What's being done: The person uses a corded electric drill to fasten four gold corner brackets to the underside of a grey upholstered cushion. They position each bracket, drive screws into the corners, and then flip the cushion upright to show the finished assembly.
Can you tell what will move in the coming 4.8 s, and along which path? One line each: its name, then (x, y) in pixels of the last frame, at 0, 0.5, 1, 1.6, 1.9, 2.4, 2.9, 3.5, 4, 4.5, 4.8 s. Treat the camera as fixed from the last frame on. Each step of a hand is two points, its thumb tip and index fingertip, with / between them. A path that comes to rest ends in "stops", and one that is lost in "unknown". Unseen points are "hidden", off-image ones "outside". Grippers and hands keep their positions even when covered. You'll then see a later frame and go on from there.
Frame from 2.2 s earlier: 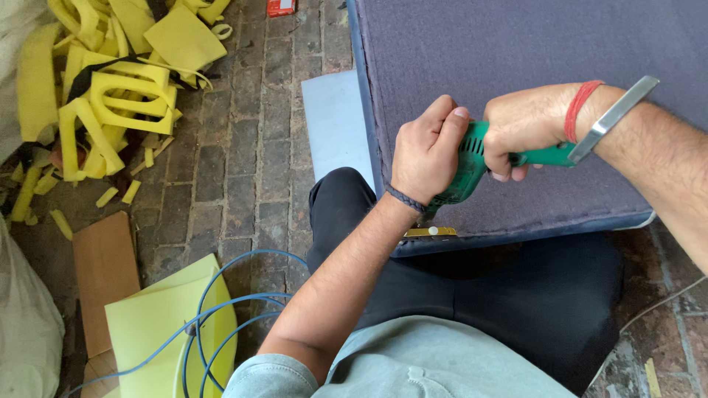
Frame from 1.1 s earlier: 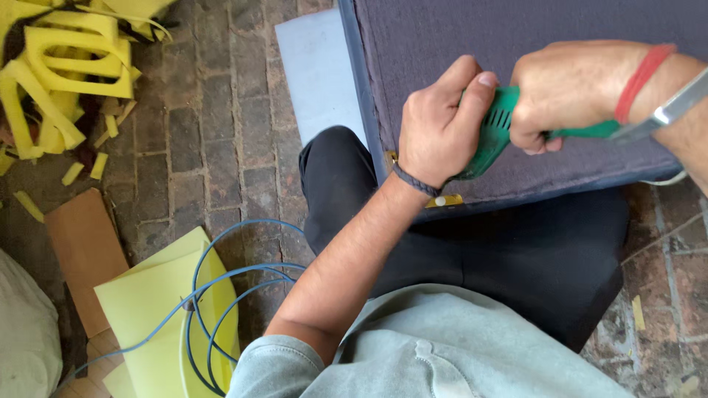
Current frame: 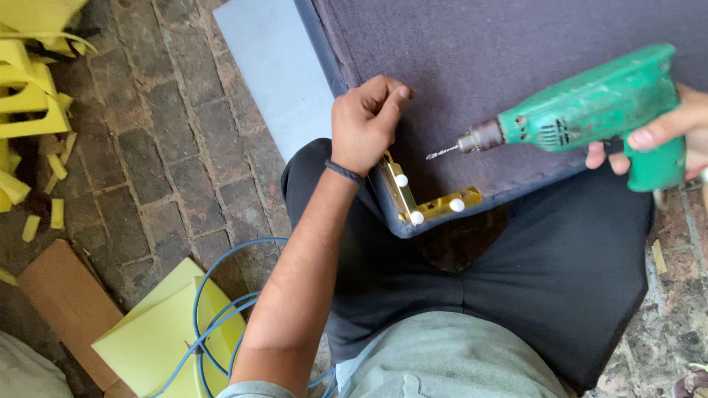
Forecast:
green corded electric drill: (586, 108) (583, 173) (586, 152) (599, 69) (604, 70) (587, 82) (569, 115) outside hidden hidden hidden
left hand: (403, 89)/(407, 99) (388, 118)/(395, 121) (375, 117)/(381, 122) (469, 161)/(451, 157) (513, 192)/(487, 169) (523, 190)/(538, 133) (507, 215)/(513, 156) (543, 324)/(535, 309) outside outside outside
right hand: (635, 143)/(589, 129) (603, 194)/(571, 167) (610, 188)/(572, 148) (608, 115)/(583, 89) (606, 112)/(583, 94) (592, 122)/(570, 111) (578, 160)/(563, 137) unknown

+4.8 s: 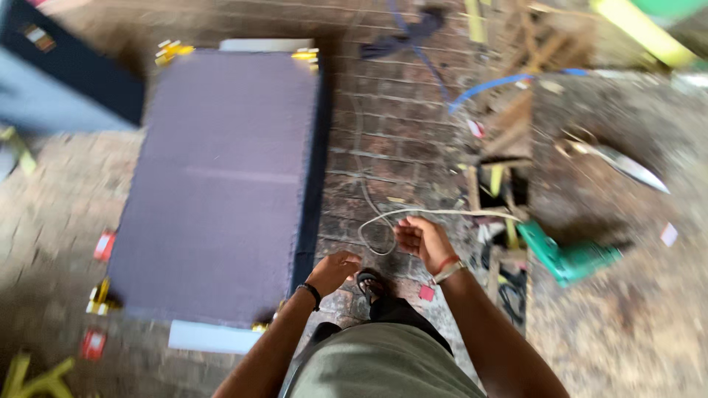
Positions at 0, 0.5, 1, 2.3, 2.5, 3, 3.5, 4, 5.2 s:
grey upholstered cushion seat: (221, 182) (221, 182) (221, 182) (221, 182) (221, 182) (221, 182) (221, 182) (221, 182) (240, 141)
left hand: (359, 265)/(360, 260) (223, 325)/(232, 315) (186, 361)/(198, 350) (136, 332)/(145, 328) (119, 335)/(128, 329) (116, 342)/(122, 326) (117, 346)/(121, 322) (116, 339)/(119, 328) outside
right hand: (412, 216)/(401, 221) (252, 239)/(253, 245) (216, 325)/(220, 328) (210, 334)/(220, 331) (212, 357)/(224, 355) (234, 352)/(252, 338) (267, 373)/(283, 350) (280, 370)/(291, 351) (353, 111)/(358, 99)

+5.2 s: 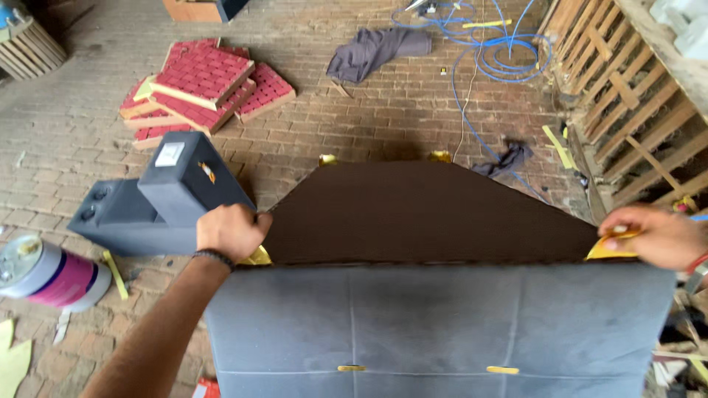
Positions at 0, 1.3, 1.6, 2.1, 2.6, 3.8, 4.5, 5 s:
grey upholstered cushion seat: (437, 271) (394, 64) (390, 64) (384, 81) (381, 89) stops
left hand: (267, 214)/(250, 229) (385, 18)/outside outside outside (374, 140)/(371, 141) (387, 140)/(387, 143) (377, 149)/(377, 151) (363, 152)/(364, 154)
right hand: (603, 245)/(602, 234) outside outside (420, 54)/(422, 46) (445, 126)/(448, 128) (437, 142)/(436, 148) (421, 151)/(416, 159) (410, 156)/(408, 161)

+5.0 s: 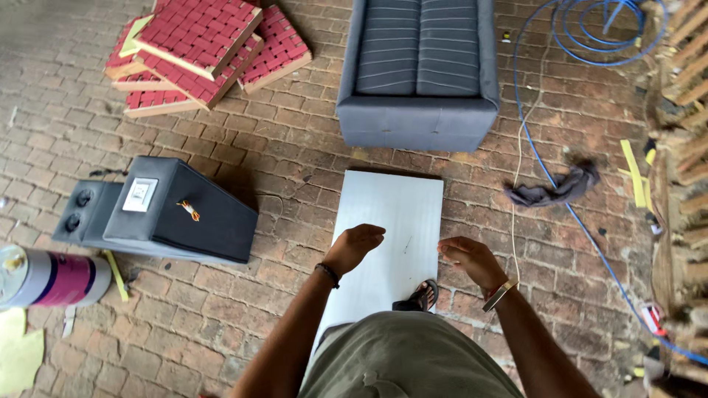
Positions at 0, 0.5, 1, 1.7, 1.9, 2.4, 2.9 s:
left hand: (381, 238)/(382, 232) (336, 303)/(347, 299) (396, 360)/(406, 357) outside outside outside outside
right hand: (444, 247)/(440, 243) (415, 351)/(411, 339) outside outside outside outside unknown

